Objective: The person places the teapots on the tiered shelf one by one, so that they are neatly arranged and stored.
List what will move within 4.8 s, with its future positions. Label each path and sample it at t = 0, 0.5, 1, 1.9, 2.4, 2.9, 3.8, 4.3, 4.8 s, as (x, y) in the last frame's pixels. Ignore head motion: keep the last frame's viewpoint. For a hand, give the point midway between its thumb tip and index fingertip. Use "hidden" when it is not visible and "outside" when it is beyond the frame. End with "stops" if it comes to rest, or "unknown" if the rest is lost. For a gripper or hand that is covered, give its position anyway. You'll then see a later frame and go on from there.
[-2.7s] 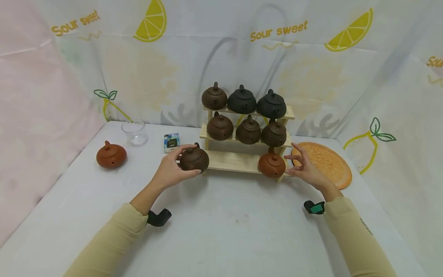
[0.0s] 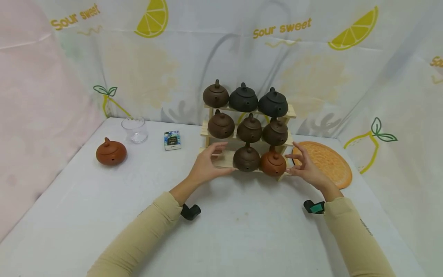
red-orange clay teapot: (111, 152) (111, 152) (111, 152) (111, 152) (112, 153) (116, 157) (147, 154) (171, 154) (191, 156)
left hand: (228, 156) (184, 149) (129, 142) (103, 150) (103, 151) (107, 153) (139, 152) (165, 153) (185, 155)

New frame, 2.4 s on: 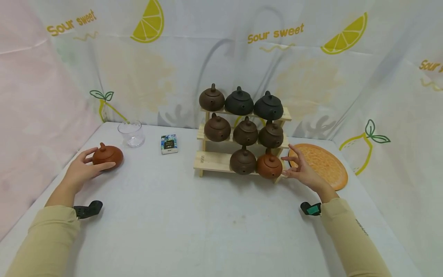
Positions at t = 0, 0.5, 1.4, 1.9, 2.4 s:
red-orange clay teapot: (108, 157) (112, 160) (143, 157) (167, 157) (187, 159)
left hand: (99, 155) (104, 157) (136, 156) (162, 156) (181, 159)

